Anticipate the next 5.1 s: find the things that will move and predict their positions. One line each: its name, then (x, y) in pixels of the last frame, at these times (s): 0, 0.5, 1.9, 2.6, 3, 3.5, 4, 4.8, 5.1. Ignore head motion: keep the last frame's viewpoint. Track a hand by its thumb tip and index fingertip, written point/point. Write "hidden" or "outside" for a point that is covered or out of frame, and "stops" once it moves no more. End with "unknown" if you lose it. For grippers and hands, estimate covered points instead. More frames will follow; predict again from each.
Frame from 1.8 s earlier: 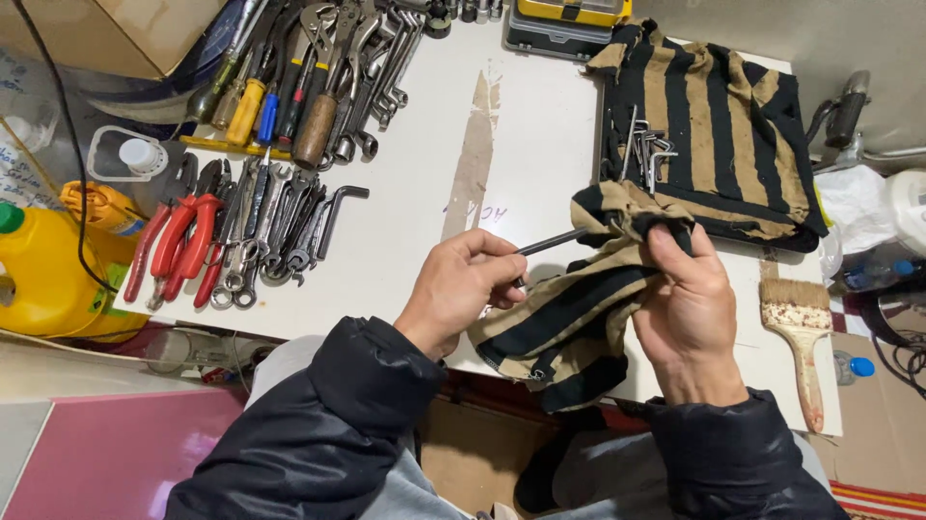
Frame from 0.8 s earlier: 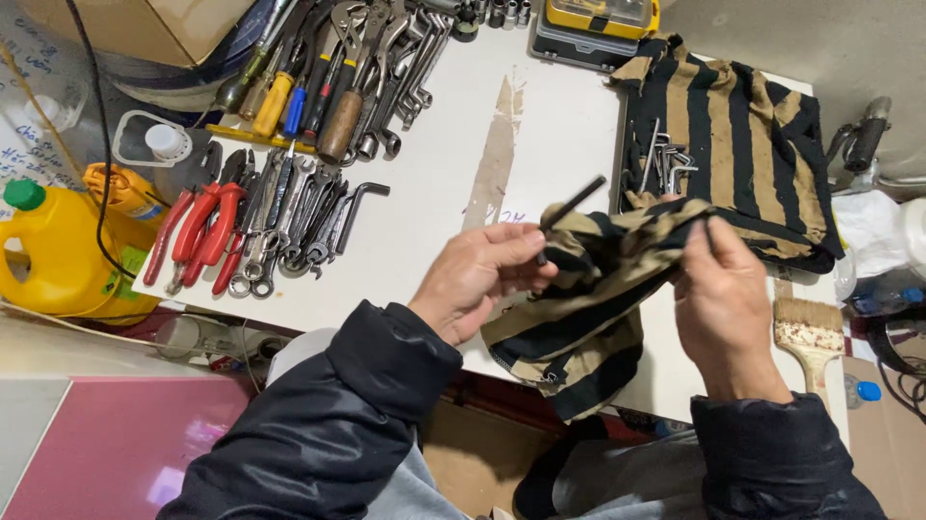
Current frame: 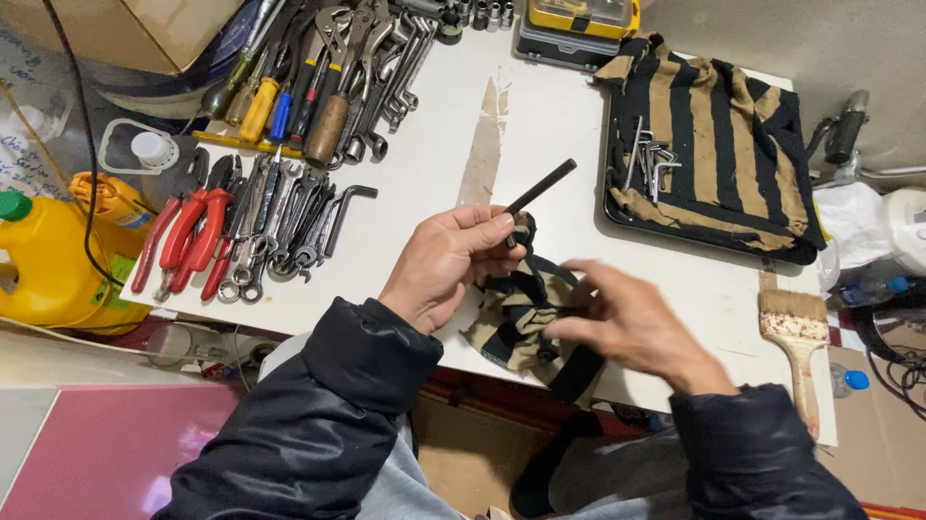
large black hex key: (537, 189) (538, 205) (520, 264) (542, 272) (539, 263) (556, 256) (550, 261) (562, 281) (559, 287)
black and tan striped rag: (538, 318) (538, 326) (545, 293) (563, 308) (563, 311) (578, 313) (579, 298) (581, 328) (582, 328)
left hand: (509, 217)/(511, 220) (510, 224)/(510, 226) (522, 278)/(527, 269) (542, 282)/(544, 280) (535, 276)/(532, 281) (554, 271)/(561, 264) (526, 258)/(535, 257) (545, 280)/(550, 291) (546, 286)/(551, 300)
right hand: (547, 333)/(564, 267) (575, 279)/(578, 254) (554, 282)/(545, 266) (554, 294)/(564, 313) (566, 294)/(573, 304) (592, 254)/(581, 260) (588, 278)/(601, 281) (578, 277)/(578, 281) (578, 284)/(575, 286)

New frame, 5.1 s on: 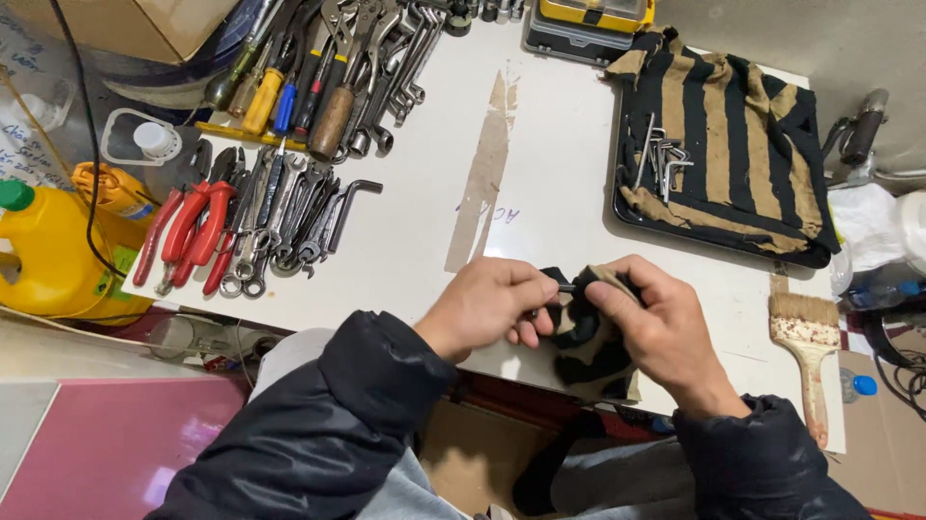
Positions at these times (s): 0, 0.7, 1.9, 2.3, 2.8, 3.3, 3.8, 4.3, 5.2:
large black hex key: (567, 289) (565, 290) (570, 285) (580, 282) (575, 291) (573, 294) (563, 252) (572, 280) (573, 308)
black and tan striped rag: (590, 332) (587, 342) (592, 338) (603, 347) (605, 343) (604, 346) (587, 296) stops
left hand: (554, 288)/(559, 302) (552, 292)/(560, 298) (548, 278)/(554, 300) (560, 283)/(570, 271) (555, 290)/(564, 304) (555, 291)/(557, 312) (551, 267)/(561, 285) (566, 290)/(569, 312) (572, 307)/(580, 325)
right hand: (587, 287)/(584, 289) (584, 291)/(584, 295) (629, 268)/(621, 282) (630, 267)/(621, 285) (632, 266)/(629, 285) (625, 269)/(624, 289) (636, 254)/(629, 252) (604, 250)/(614, 241) (615, 261)/(618, 249)

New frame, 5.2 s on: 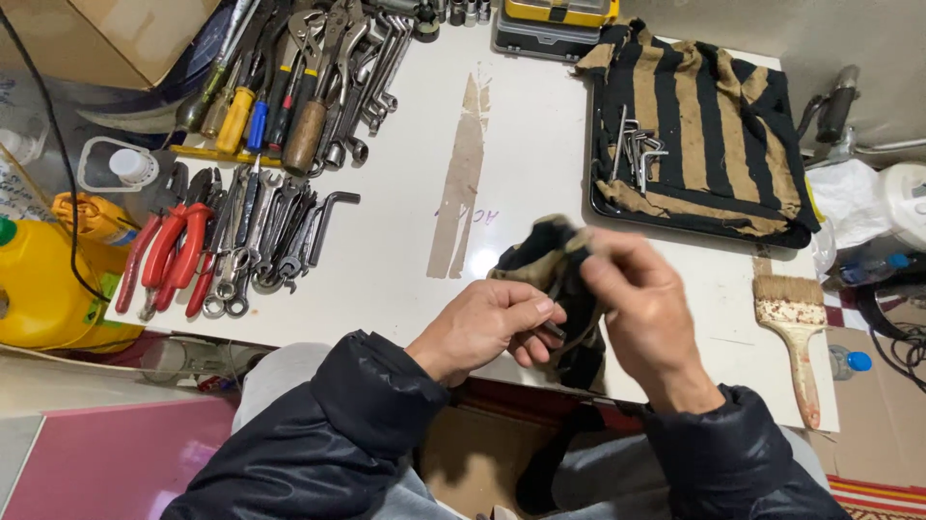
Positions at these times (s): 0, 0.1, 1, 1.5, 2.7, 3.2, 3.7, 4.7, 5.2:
large black hex key: (551, 305) (550, 306) (560, 282) (558, 297) (547, 268) (567, 278) (564, 285) (550, 297) (547, 289)
black and tan striped rag: (564, 292) (555, 297) (567, 305) (570, 322) (563, 312) (573, 303) (569, 308) (561, 315) (560, 312)
left hand: (550, 304)/(560, 321) (551, 307)/(558, 319) (553, 297)/(560, 293) (548, 305)/(555, 309) (536, 281)/(549, 288) (553, 301)/(563, 312) (555, 301)/(564, 312) (548, 304)/(554, 307) (547, 294)/(546, 289)
right hand: (587, 255)/(590, 243) (556, 281)/(561, 268) (593, 243)/(592, 238) (585, 263)/(575, 262) (581, 259)/(584, 241) (618, 243)/(618, 233) (608, 240)/(608, 233) (565, 272)/(569, 263) (561, 279)/(563, 261)

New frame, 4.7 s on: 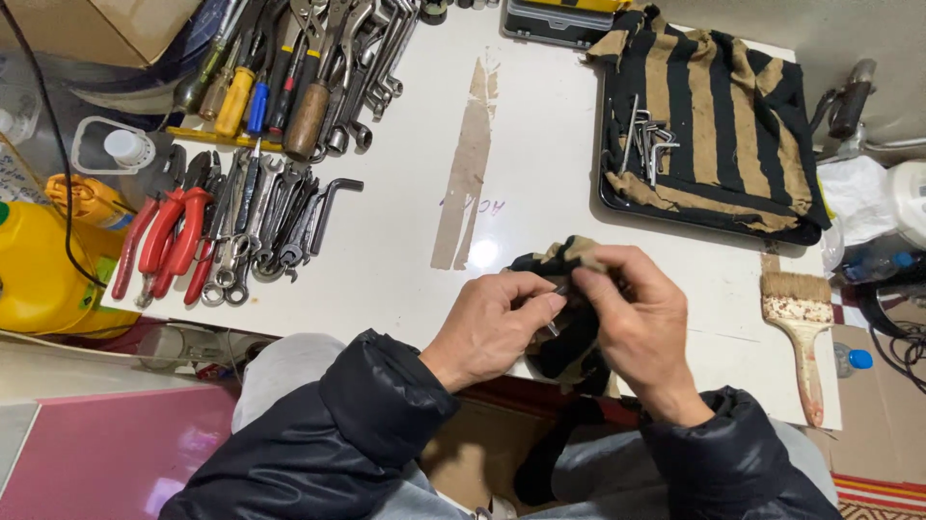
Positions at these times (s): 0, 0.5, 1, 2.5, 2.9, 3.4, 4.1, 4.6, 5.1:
large black hex key: (558, 292) (556, 283) (565, 276) (563, 295) (566, 285) (569, 288) (554, 265) (555, 277) (565, 271)
left hand: (557, 299)/(561, 302) (556, 289)/(554, 284) (554, 291)/(554, 283) (563, 305)/(567, 295) (554, 288)/(563, 285) (557, 300)/(570, 307) (552, 287)/(554, 280) (551, 280)/(566, 283) (555, 285)/(569, 293)
right hand: (575, 267)/(579, 257) (570, 274)/(573, 256) (620, 243)/(619, 235) (582, 273)/(582, 265) (591, 256)/(591, 245) (600, 250)/(600, 243) (563, 273)/(570, 259) (574, 274)/(575, 261) (604, 257)/(624, 215)

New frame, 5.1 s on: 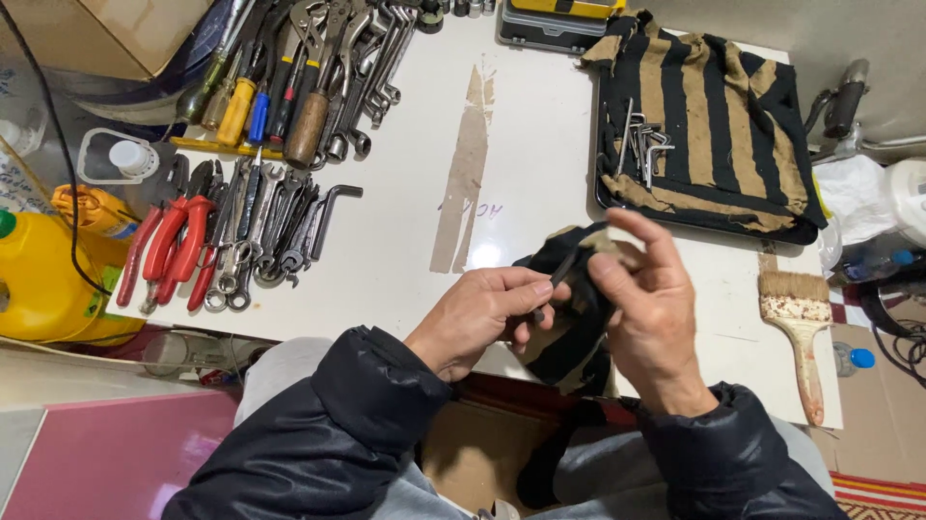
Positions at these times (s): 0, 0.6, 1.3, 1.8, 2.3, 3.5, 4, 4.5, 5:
large black hex key: (560, 272) (549, 277) (572, 271) (566, 274) (559, 271) (549, 251) (552, 251) (550, 266) (553, 286)
black and tan striped rag: (573, 312) (573, 309) (557, 338) (568, 316) (577, 303) (571, 304) (553, 319) (556, 322) (564, 312)
left hand: (550, 285)/(564, 293) (548, 281)/(553, 270) (547, 280)/(554, 259) (564, 297)/(562, 267) (553, 295)/(566, 295) (543, 285)/(540, 272) (548, 290)/(550, 281) (544, 295)/(549, 290) (552, 306)/(558, 299)
right hand: (598, 257)/(617, 215) (605, 249)/(603, 239) (553, 299)/(556, 271) (583, 265)/(597, 246) (604, 250)/(619, 227) (605, 253)/(607, 234) (555, 272)/(559, 255) (557, 265)/(560, 251) (565, 253)/(567, 244)

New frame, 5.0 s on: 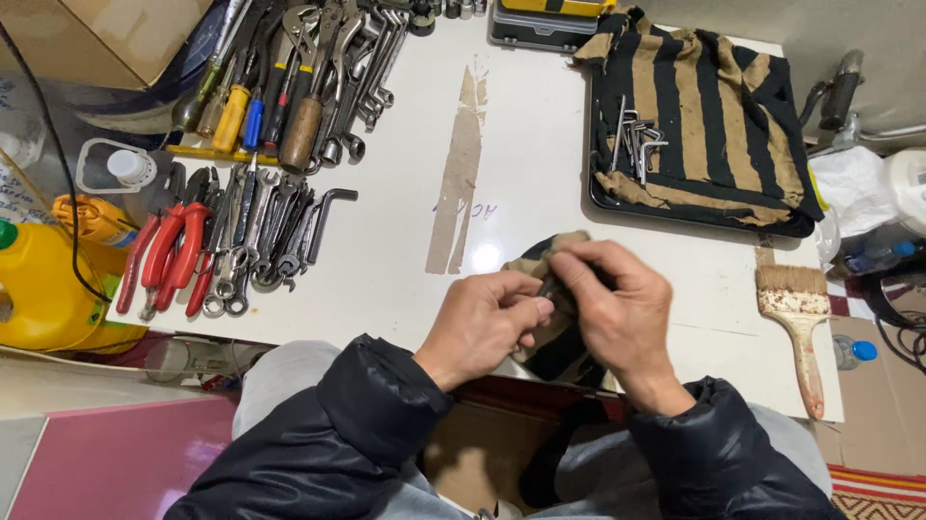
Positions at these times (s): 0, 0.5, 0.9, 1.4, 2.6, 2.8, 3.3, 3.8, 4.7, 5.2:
large black hex key: (547, 285) (548, 282) (550, 280) (546, 280) (515, 280) (515, 276) (521, 280) (524, 279) (547, 279) (532, 287)
black and tan striped rag: (557, 311) (564, 310) (562, 310) (559, 313) (539, 289) (542, 294) (540, 302) (543, 304) (565, 317) (553, 337)
left hand: (547, 305)/(553, 298) (547, 306)/(554, 300) (547, 304)/(549, 299) (545, 300)/(548, 295) (531, 291)/(540, 312) (526, 289)/(532, 313) (520, 298)/(528, 320) (524, 294)/(529, 318) (525, 293)/(539, 305) (529, 292)/(535, 318)
right hand: (557, 252)/(558, 243) (565, 246)/(567, 234) (563, 245)/(563, 233) (562, 247)/(561, 236) (547, 279)/(529, 256) (547, 277)/(528, 261) (546, 285)/(530, 279) (545, 281)/(534, 283) (571, 267)/(576, 251) (562, 292)/(533, 269)

